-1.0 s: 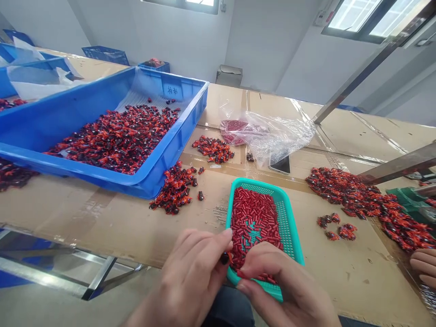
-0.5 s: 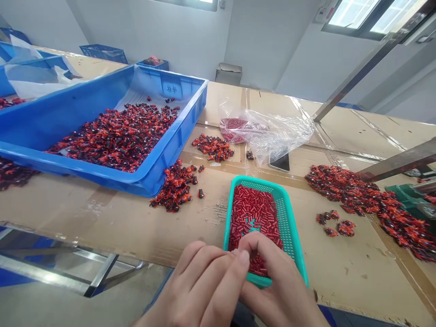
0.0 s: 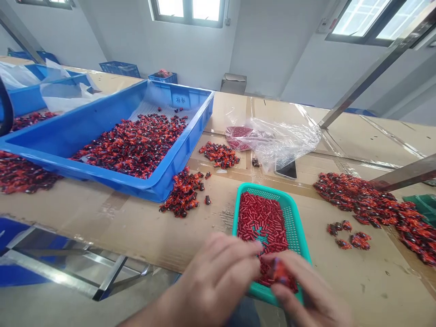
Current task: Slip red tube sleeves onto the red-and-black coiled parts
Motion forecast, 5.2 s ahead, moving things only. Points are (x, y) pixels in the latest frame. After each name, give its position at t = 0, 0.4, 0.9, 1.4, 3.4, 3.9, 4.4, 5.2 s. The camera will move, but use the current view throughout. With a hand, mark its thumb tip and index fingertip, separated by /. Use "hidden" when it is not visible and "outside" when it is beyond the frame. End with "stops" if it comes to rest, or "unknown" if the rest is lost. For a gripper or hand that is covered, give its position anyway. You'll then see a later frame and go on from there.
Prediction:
red-and-black coiled part: (208, 200) (220, 217) (243, 249) (252, 276) hidden hidden hidden hidden
red-and-black coiled part: (208, 175) (208, 175) (208, 175) (208, 175) (208, 175) (208, 175) (217, 194) (248, 256)
left hand: (248, 269)/(257, 264) (208, 199)/(216, 204) (239, 254)/(240, 245) (234, 273)/(240, 291) (246, 295)/(253, 305) unknown
right hand: (270, 285)/(266, 271) (325, 247)/(330, 240) (270, 243)/(271, 255) (270, 246)/(268, 252) (270, 309)/(269, 320) unknown

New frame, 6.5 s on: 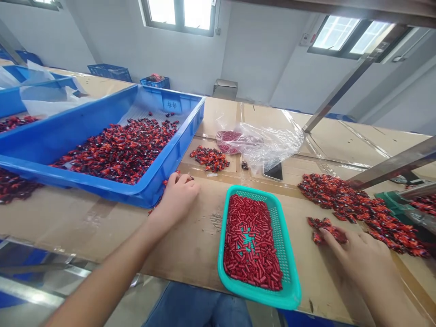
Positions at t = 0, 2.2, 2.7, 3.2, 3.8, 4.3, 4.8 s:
red-and-black coiled part: hidden (255, 308) (296, 227) hidden hidden hidden hidden
red-and-black coiled part: hidden hidden hidden hidden hidden (195, 246) (214, 283)
left hand: (193, 188)/(197, 192) (255, 319)/(259, 326) (198, 218)/(190, 211) (175, 203)/(178, 205) (180, 202)/(185, 204) (196, 242)/(208, 241) (211, 282)/(215, 262)

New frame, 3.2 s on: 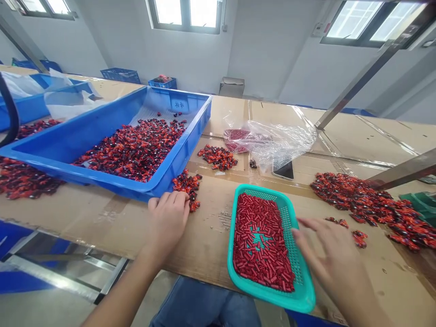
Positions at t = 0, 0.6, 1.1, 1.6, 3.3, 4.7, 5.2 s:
red-and-black coiled part: hidden hidden (205, 242) (225, 279) hidden hidden hidden
left hand: (184, 200)/(186, 202) (189, 199)/(193, 201) (206, 239)/(217, 238) (221, 278)/(225, 259) unknown
right hand: (295, 234)/(295, 221) (260, 239)/(262, 248) (261, 246)/(262, 248) (243, 293)/(239, 300) (345, 236)/(350, 244) (314, 242)/(314, 237) (313, 243)/(311, 239)

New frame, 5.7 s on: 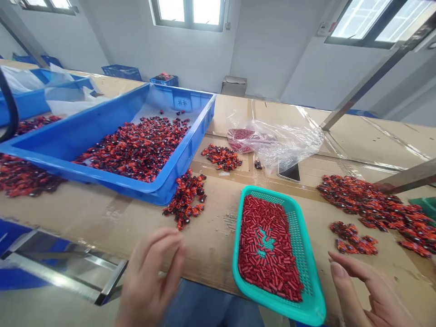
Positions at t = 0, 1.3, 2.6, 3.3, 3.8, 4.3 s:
right hand: (331, 271)/(326, 258) (269, 274)/(270, 278) unknown

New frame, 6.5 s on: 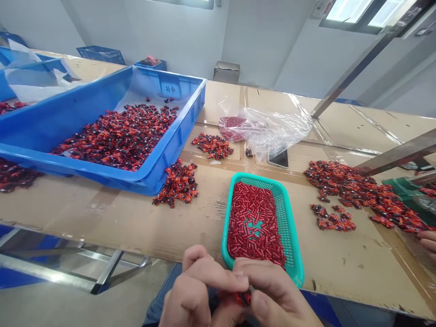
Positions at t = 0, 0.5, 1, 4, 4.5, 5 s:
red-and-black coiled part: (244, 297) (268, 266) hidden hidden hidden hidden
right hand: (252, 307)/(228, 312) (269, 272)/(246, 266) (315, 219)/(320, 211) (294, 221)/(295, 212) (289, 223)/(288, 219) (269, 233)/(265, 228)

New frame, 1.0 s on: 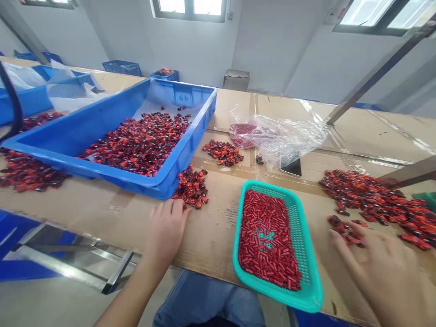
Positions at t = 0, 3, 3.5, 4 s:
right hand: (332, 233)/(338, 224) (309, 234)/(310, 224) (304, 236)/(303, 231) (283, 246)/(278, 239)

